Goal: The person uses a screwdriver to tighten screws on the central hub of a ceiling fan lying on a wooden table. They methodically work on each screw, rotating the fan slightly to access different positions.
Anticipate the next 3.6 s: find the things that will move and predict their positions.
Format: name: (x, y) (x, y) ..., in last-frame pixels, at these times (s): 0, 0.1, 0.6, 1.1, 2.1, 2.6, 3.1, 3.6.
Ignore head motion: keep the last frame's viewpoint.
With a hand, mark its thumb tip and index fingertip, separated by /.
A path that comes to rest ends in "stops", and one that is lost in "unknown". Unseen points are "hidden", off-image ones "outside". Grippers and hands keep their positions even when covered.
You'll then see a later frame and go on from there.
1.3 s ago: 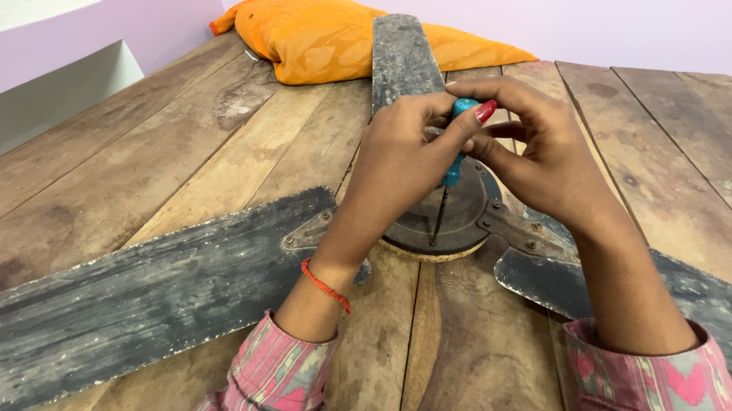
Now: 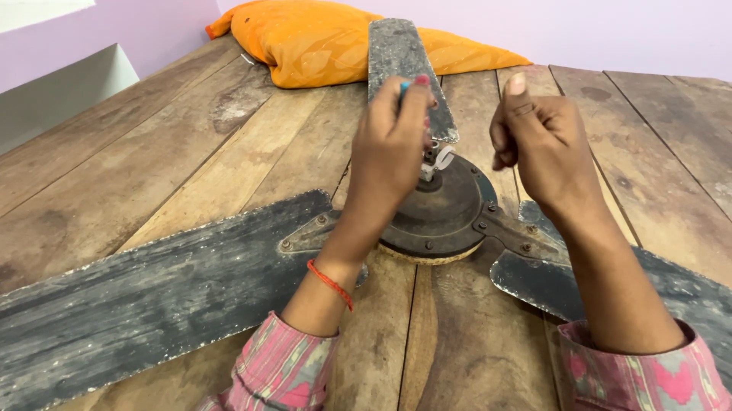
blue-handled screwdriver: (398, 148) (392, 152) (390, 186) stops
left hand: (426, 82)/(433, 110) (418, 74)/(422, 111) (417, 85)/(411, 141) (433, 91)/(407, 150) (426, 90)/(411, 144) stops
right hand: (515, 88)/(507, 152) (525, 85)/(515, 162) (518, 86)/(512, 171) (523, 82)/(513, 170) stops

